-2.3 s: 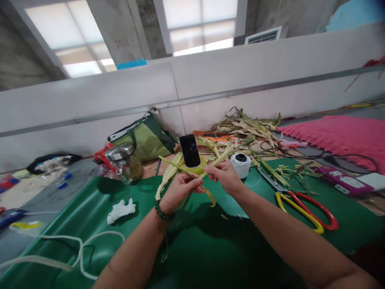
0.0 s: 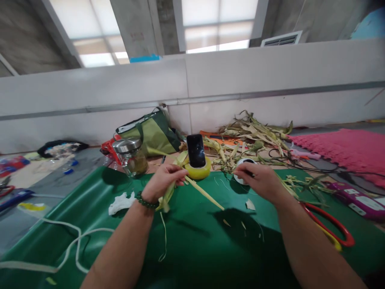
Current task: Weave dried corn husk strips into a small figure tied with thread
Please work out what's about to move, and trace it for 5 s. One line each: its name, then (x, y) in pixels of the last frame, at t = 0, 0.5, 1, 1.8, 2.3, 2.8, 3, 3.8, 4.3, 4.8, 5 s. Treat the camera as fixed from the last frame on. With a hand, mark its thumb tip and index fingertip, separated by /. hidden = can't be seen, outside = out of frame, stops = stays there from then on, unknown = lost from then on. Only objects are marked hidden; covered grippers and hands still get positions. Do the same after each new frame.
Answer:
woven corn husk strip figure: (186, 178) (191, 179) (191, 179) (182, 171) (182, 169) (185, 167) (185, 168) (186, 169) (191, 174) (197, 173) (195, 174)
left hand: (191, 171)/(186, 175) (196, 172)/(199, 180) (197, 178)/(199, 178) (186, 167)/(186, 163) (184, 164)/(187, 163) (187, 166)/(190, 164) (187, 166)/(191, 166) (188, 167)/(191, 165) (195, 172)/(193, 170) (199, 180)/(200, 175) (181, 163)/(184, 161)
right hand: (231, 168)/(232, 174) (213, 180)/(211, 183) (211, 182)/(208, 184) (210, 173)/(208, 174) (205, 157)/(205, 164) (202, 166)/(201, 169) (201, 166)/(201, 167) (200, 174)/(202, 176) (199, 172)/(200, 175) (204, 164)/(208, 171) (202, 167)/(206, 173)

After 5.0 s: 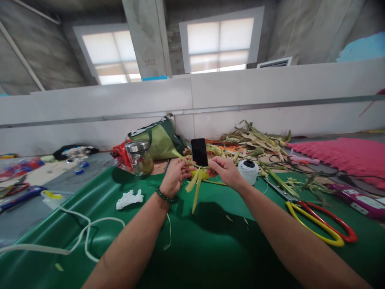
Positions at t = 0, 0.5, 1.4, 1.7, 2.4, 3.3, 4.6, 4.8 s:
left hand: (187, 160)/(190, 159) (208, 178)/(205, 178) (208, 178)/(212, 188) (207, 177)/(208, 183) (206, 172)/(202, 178) (205, 179)/(203, 176) (204, 175)/(201, 174) (204, 175)/(199, 172)
right hand: (206, 161)/(209, 169) (204, 164)/(211, 172) (204, 164)/(205, 164) (211, 156)/(215, 166) (204, 175)/(206, 180) (205, 171)/(214, 180) (211, 163)/(217, 171) (204, 174)/(203, 175)

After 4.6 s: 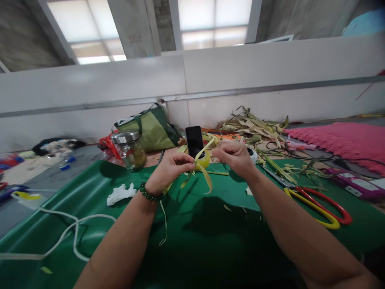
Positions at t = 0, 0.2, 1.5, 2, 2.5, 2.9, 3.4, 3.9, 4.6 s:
left hand: (199, 167)/(197, 165) (199, 167)/(194, 164) (202, 170)/(198, 167) (202, 169)/(198, 167) (201, 168)/(196, 166) (203, 169)/(196, 166) (199, 164)/(194, 162) (202, 169)/(199, 166) (199, 164)/(198, 152)
right hand: (207, 153)/(214, 161) (199, 166)/(199, 167) (200, 166)/(199, 170) (202, 166)/(200, 170) (200, 165)/(196, 167) (203, 167)/(202, 170) (201, 165)/(196, 166) (206, 170)/(205, 173) (203, 164)/(201, 166)

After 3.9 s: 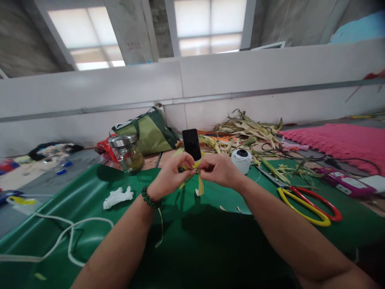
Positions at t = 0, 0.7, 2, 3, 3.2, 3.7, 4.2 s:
left hand: (197, 170)/(194, 167) (194, 166)/(193, 154) (196, 166)/(193, 164) (192, 164)/(191, 162) (189, 163)/(191, 161) (189, 160)/(189, 153) (197, 160)/(194, 163)
right hand: (201, 171)/(201, 174) (198, 165)/(196, 168) (196, 162)/(195, 165) (194, 166)/(197, 170) (196, 166)/(199, 169) (196, 160)/(197, 162) (193, 161)/(195, 165)

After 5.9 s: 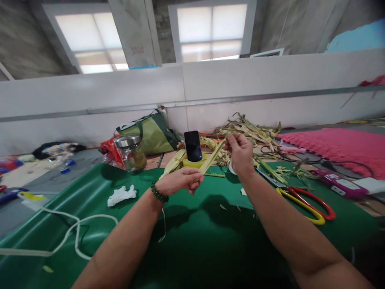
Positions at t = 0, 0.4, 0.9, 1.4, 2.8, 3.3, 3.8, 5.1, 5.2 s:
woven corn husk strip figure: (203, 170) (192, 169) (150, 147) hidden (171, 155) (174, 156) hidden (176, 156) (173, 157)
broad pale dried corn husk: hidden hidden hidden hidden hidden hidden (225, 123) (240, 106) (231, 107)
left hand: (206, 175)/(202, 184) (199, 166)/(198, 168) (158, 146)/(157, 146) unknown
right hand: (227, 133)/(227, 140) (195, 159)/(197, 160) (203, 176)/(206, 178) (193, 177)/(195, 176) unknown

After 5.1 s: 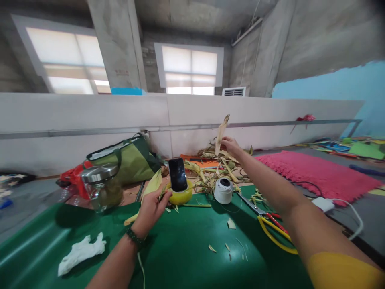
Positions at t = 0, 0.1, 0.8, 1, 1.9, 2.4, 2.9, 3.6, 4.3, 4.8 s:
woven corn husk strip figure: (161, 193) (159, 194) (152, 191) (158, 195) (129, 197) (164, 205) (164, 205) (173, 197) (150, 196) (145, 200)
broad pale dried corn husk: (220, 136) (213, 139) (189, 184) (188, 184) (181, 194) (183, 190) (181, 184) (184, 177) (187, 174) (163, 199)
left hand: (173, 191)/(170, 201) (174, 191)/(172, 200) (165, 186)/(161, 192) (177, 192)/(173, 195) (133, 172)/(142, 181) (184, 197)/(178, 207) (184, 198)/(179, 204) (180, 203)/(179, 209) (164, 189)/(159, 194) (153, 178)/(147, 188)
right hand: (217, 143)/(216, 143) (210, 147)/(211, 146) (188, 190)/(189, 192) (188, 189)/(193, 193) (188, 198)/(194, 207) (189, 193)/(194, 203) (183, 201)/(188, 207) (184, 205)/(194, 212) (188, 192)/(195, 198) (174, 218)/(189, 222)

